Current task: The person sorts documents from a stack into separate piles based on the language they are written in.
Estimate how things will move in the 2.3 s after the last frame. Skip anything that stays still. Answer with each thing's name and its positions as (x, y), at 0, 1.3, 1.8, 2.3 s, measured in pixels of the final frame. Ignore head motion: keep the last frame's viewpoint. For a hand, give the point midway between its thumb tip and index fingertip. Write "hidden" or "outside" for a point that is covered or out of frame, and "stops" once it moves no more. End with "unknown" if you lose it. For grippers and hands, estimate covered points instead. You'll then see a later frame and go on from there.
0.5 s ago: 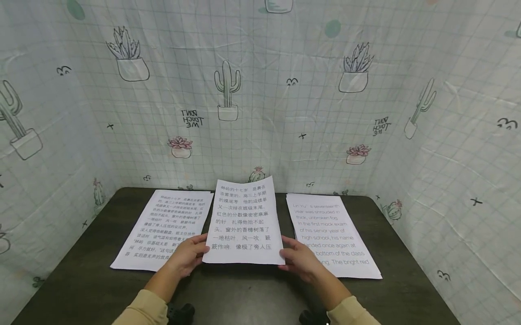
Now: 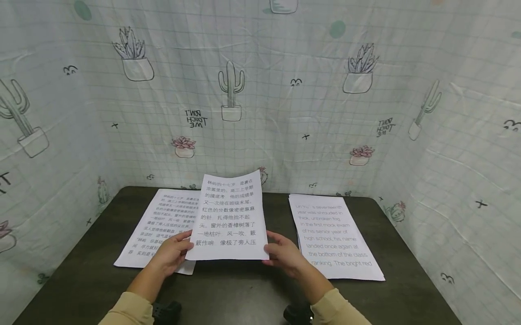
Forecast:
white sheet with Chinese text: (230, 216) (178, 215) (171, 219) (169, 226)
left hand: (205, 237) (152, 235) (143, 236) (140, 237)
right hand: (273, 239) (221, 239) (211, 245) (208, 250)

